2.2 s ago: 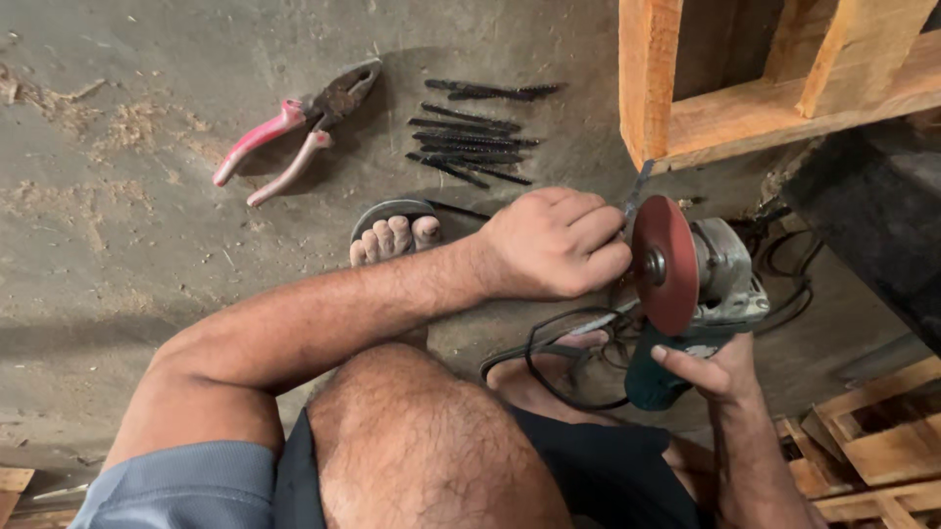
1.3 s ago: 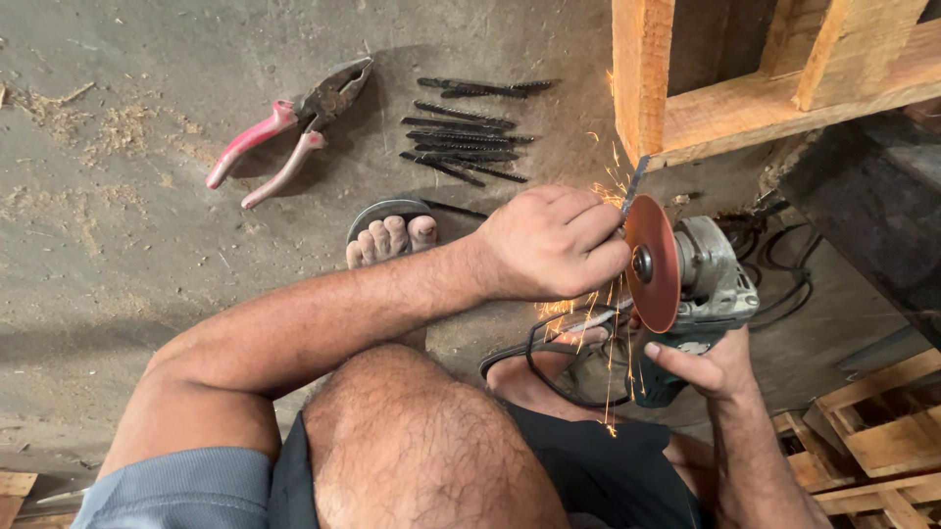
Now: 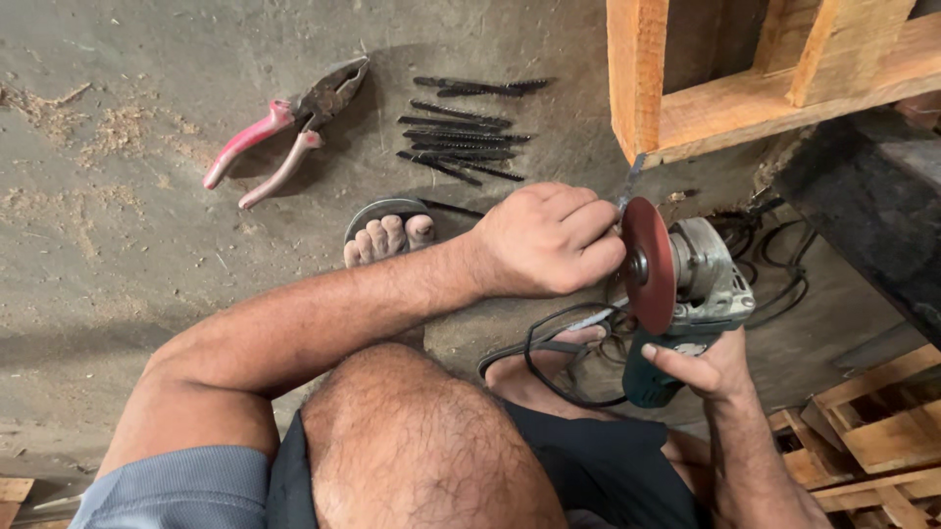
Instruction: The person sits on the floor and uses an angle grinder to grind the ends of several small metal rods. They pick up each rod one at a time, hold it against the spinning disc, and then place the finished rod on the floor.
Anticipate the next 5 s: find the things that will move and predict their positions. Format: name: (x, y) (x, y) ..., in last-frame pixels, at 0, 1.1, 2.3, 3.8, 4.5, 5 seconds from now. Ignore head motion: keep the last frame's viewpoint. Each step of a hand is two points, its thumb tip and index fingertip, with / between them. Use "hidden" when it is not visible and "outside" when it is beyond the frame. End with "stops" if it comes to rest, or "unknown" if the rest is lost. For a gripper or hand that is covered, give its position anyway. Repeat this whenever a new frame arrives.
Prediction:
teal angle grinder with red disc: (690, 300) (738, 301) (812, 320) (765, 336) (767, 333) (778, 336)
thin dark serrated metal blade: (626, 190) (635, 194) (729, 261) outside stops
thin dark serrated metal blade: (468, 85) (468, 85) (468, 85) hidden (485, 100) (581, 224)
left hand: (594, 258)/(593, 242) (592, 254)/(596, 241) (637, 262)/(610, 241) (500, 102)/(508, 87) (512, 139)/(524, 112) (628, 250)/(646, 217)
right hand: (656, 349)/(664, 288) (709, 353)/(705, 282) (781, 375)/(770, 307) (753, 367)/(752, 314) (746, 381)/(741, 319) (750, 388)/(741, 317)

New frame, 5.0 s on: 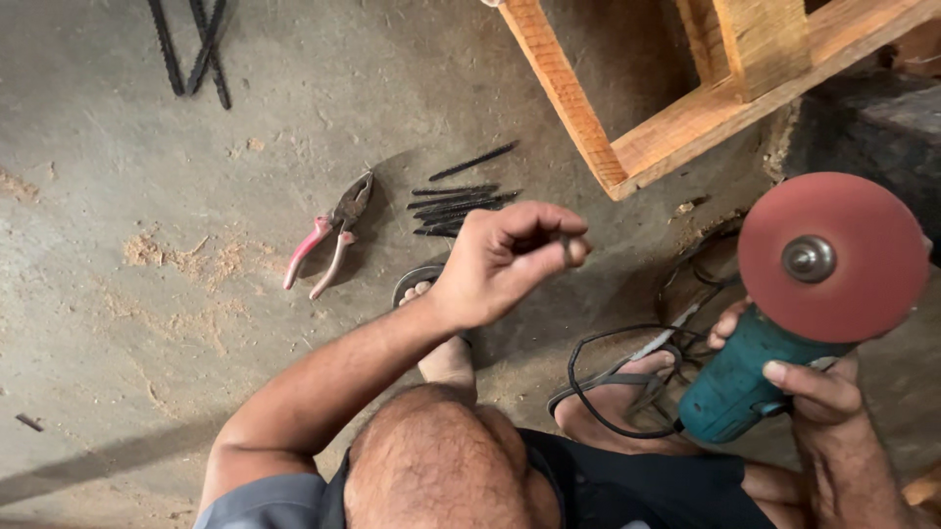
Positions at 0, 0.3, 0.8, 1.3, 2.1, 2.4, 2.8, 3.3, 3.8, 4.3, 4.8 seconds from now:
teal angle grinder with red disc: (794, 312) (785, 310) (767, 307) (731, 297) (722, 283) (714, 280) (697, 284) (692, 280) stops
thin dark serrated metal blade: (566, 247) (596, 212) (612, 180) (616, 182) (603, 186) (597, 185) (596, 180) (588, 175) (586, 176) (585, 178) (581, 184)
left hand: (572, 256)/(582, 226) (594, 229)/(594, 203) (606, 212)/(604, 182) (611, 214)/(601, 201) (590, 216)/(594, 209) (586, 220)/(582, 224) (584, 214)/(573, 224) (577, 217)/(570, 218) (574, 232)/(568, 223) (573, 234)/(565, 225) (566, 240)/(564, 228)
right hand: (775, 372)/(753, 301) (768, 369)/(744, 294) (752, 364)/(730, 295) (713, 350)/(694, 292) (706, 336)/(688, 287) (699, 333)/(682, 281) (685, 337)/(669, 276) (681, 334)/(671, 269) (676, 331)/(668, 263) stops

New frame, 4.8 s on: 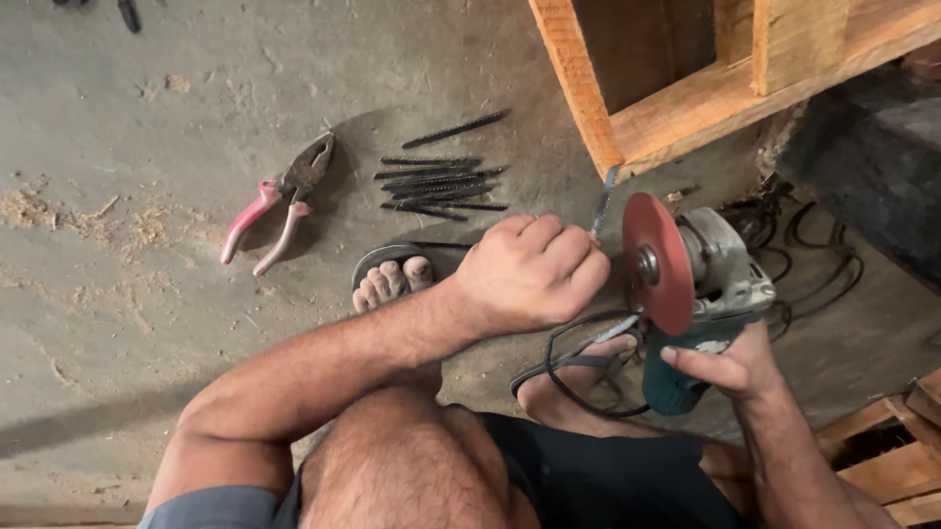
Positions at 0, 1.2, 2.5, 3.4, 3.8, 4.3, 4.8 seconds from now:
teal angle grinder with red disc: (698, 301) (611, 251) (591, 241) stops
thin dark serrated metal blade: (601, 209) (475, 174) (467, 174) stops
left hand: (578, 273)/(578, 262) (468, 235)/(461, 226) (466, 234)/(460, 220) (466, 238)/(454, 227) stops
right hand: (678, 354)/(678, 280) (598, 303)/(586, 253) (580, 289)/(573, 239) (580, 288)/(568, 252) (579, 286)/(569, 250) (574, 285)/(568, 236) (579, 282)/(569, 248)

